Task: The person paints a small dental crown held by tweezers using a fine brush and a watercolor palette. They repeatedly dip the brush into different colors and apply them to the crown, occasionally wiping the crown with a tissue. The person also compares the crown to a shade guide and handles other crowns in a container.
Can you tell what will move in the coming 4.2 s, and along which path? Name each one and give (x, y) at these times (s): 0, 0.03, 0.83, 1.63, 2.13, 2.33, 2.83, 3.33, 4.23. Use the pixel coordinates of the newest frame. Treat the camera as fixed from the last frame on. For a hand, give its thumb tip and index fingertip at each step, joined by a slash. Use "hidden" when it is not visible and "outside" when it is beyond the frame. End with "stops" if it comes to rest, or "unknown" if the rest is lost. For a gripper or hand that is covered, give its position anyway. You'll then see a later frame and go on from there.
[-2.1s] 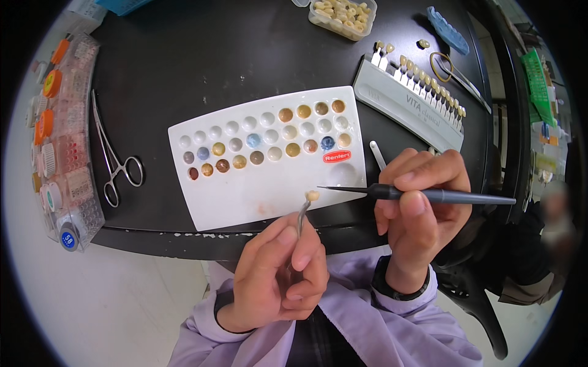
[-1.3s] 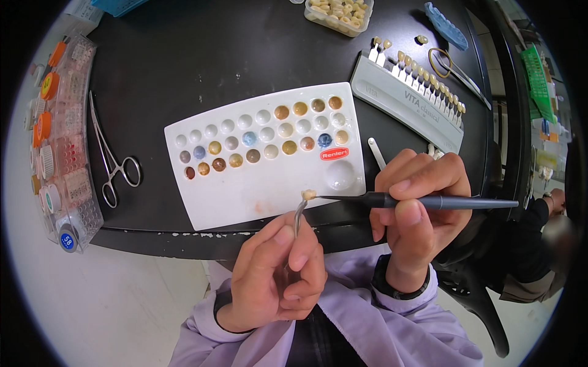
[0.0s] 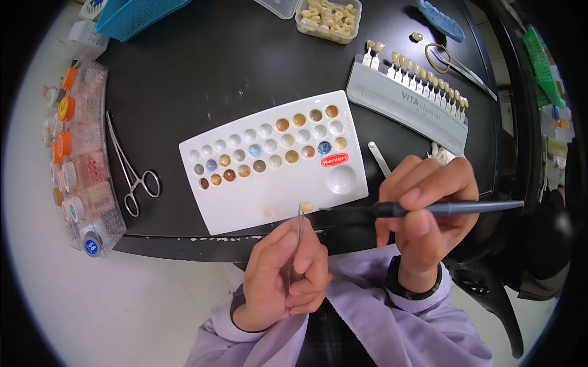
dark fine-tipped brush: (421, 209) (419, 211) (458, 166) (463, 192) outside outside (398, 348) (492, 255) (505, 150)
curved metal tweezers: (297, 245) (296, 246) (275, 270) (248, 358) (274, 357) (273, 356) (279, 337) (304, 312) (390, 97)
small ivory dental crown: (306, 206) (306, 207) (263, 244) (210, 343) (256, 347) (255, 345) (259, 320) (305, 290) (391, 75)
left hand: (283, 226)/(298, 264) (283, 226)/(298, 263) (267, 269)/(264, 287) (223, 358)/(241, 352) (261, 358)/(268, 358) (262, 356)/(268, 358) (264, 331)/(272, 338) (296, 309)/(311, 316) (398, 95)/(404, 129)
right hand: (399, 215)/(408, 189) (398, 217)/(406, 190) (451, 153)/(438, 146) (448, 183)/(438, 158) outside outside (373, 345)/(374, 329) (495, 241)/(493, 217) (499, 145)/(489, 129)

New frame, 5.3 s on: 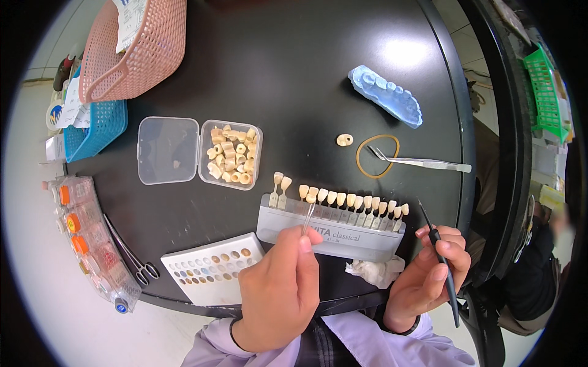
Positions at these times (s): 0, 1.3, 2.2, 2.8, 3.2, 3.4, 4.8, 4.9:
dark fine-tipped brush: (443, 261) (444, 268) (458, 266) (441, 290) (439, 284) (435, 286) (225, 321) (226, 319)
curved metal tweezers: (305, 226) (304, 239) (245, 347) outside (255, 364) (232, 352) (188, 320) (190, 317)
small ivory dental crown: (311, 198) (310, 209) (237, 329) outside (246, 358) (218, 342) (175, 311) (180, 305)
left hand: (306, 244)/(311, 239) (304, 257)/(309, 261) (241, 347)/(255, 357) outside outside (230, 354)/(243, 356) (179, 321)/(206, 329) (179, 319)/(203, 326)
right hand: (442, 268)/(438, 242) (437, 272)/(438, 246) (453, 243)/(459, 219) (432, 278)/(429, 271) (427, 275)/(420, 273) (428, 277)/(422, 274) (207, 296)/(205, 293) (206, 292)/(204, 289)

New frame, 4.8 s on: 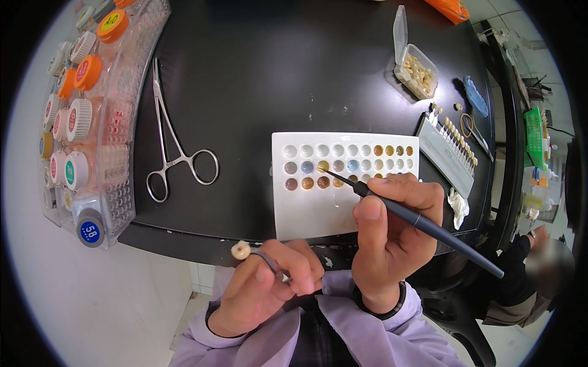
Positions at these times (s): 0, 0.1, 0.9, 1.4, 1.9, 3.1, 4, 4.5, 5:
dark fine-tipped brush: (413, 218) (408, 220) (414, 223) (387, 261) (385, 259) (389, 228) (393, 222) (387, 251) (383, 251)
curved metal tweezers: (273, 265) (274, 260) (288, 258) (292, 256) (293, 256) (294, 253) (292, 253) (292, 251) hidden
small ivory dental crown: (241, 250) (257, 236) (293, 232) (299, 228) (300, 229) (299, 223) (298, 224) (296, 221) hidden
left hand: (262, 265)/(298, 283) (252, 264)/(291, 278) (279, 266)/(299, 281) (287, 264)/(304, 276) (288, 264)/(304, 279) (291, 266)/(307, 271) stops
right hand: (356, 201)/(379, 184) (345, 199)/(367, 182) (388, 215)/(402, 196) (352, 272)/(373, 243) (353, 270)/(375, 242) (343, 216)/(365, 196) (339, 206)/(359, 188) (357, 256)/(373, 231) (356, 258)/(372, 229)

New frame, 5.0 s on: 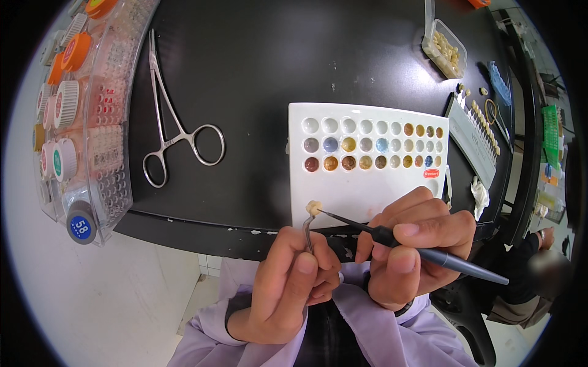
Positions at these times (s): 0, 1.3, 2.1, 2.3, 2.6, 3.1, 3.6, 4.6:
dark fine-tipped brush: (415, 248) (420, 248) (440, 220) (443, 211) (460, 215) (438, 206) (447, 214) (414, 258)
curved metal tweezers: hidden (308, 245) (287, 247) (290, 251) (290, 255) (295, 254) (300, 247) (305, 247)
small ivory dental crown: hidden (314, 212) (284, 225) (289, 232) (288, 238) (295, 238) (292, 225) (298, 227)
right hand: (383, 254)/(406, 222) (389, 256)/(412, 224) (450, 221)/(434, 191) (434, 208)/(429, 173) (430, 204)/(436, 172) (368, 177)/(383, 161) (397, 196)/(409, 179) (371, 267)/(393, 236)

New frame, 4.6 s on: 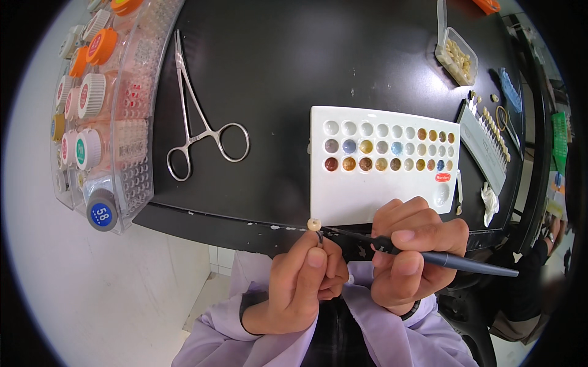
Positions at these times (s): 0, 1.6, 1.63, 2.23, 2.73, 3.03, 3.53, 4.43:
dark fine-tipped brush: (423, 254) (422, 254) (422, 255) (428, 250) (454, 231) (453, 232) (448, 234) (446, 230)
curved metal tweezers: (321, 243) (321, 245) (321, 245) (317, 243) (314, 250) (314, 247) (311, 246) (303, 250)
small ivory dental crown: (314, 224) (316, 228) (316, 228) (310, 227) (305, 234) (307, 232) (303, 231) (294, 220)
left hand: (313, 248)/(328, 269) (317, 251)/(331, 268) (317, 251)/(331, 268) (313, 251)/(328, 268) (308, 256)/(324, 267) (308, 256)/(323, 260) (304, 256)/(320, 260) (287, 246)/(296, 288)
right hand: (382, 262)/(404, 233) (378, 264)/(398, 236) (379, 264)/(399, 236) (381, 258)/(401, 233) (450, 228)/(442, 212) (434, 218)/(432, 204) (426, 220)/(425, 204) (430, 214)/(422, 197)

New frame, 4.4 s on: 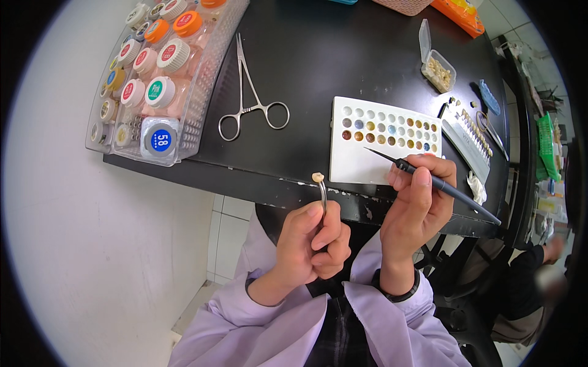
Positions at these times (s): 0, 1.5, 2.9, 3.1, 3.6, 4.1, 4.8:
dark fine-tipped brush: (435, 183) (435, 186) (420, 204) stops
curved metal tweezers: (323, 204) (341, 204) (345, 204) (345, 203) hidden hidden (344, 204)
small ivory dental crown: (318, 177) (341, 182) (340, 183) (341, 183) hidden hidden (340, 183)
left hand: (311, 199)/(315, 243) (325, 199)/(334, 234) (331, 201)/(345, 231) (331, 201)/(345, 231) unknown
right hand: (421, 169)/(414, 160) (429, 178)/(428, 171) (401, 201)/(411, 188) (397, 204)/(410, 191) (396, 203)/(407, 188) (394, 201)/(405, 186) (402, 199)/(412, 189)

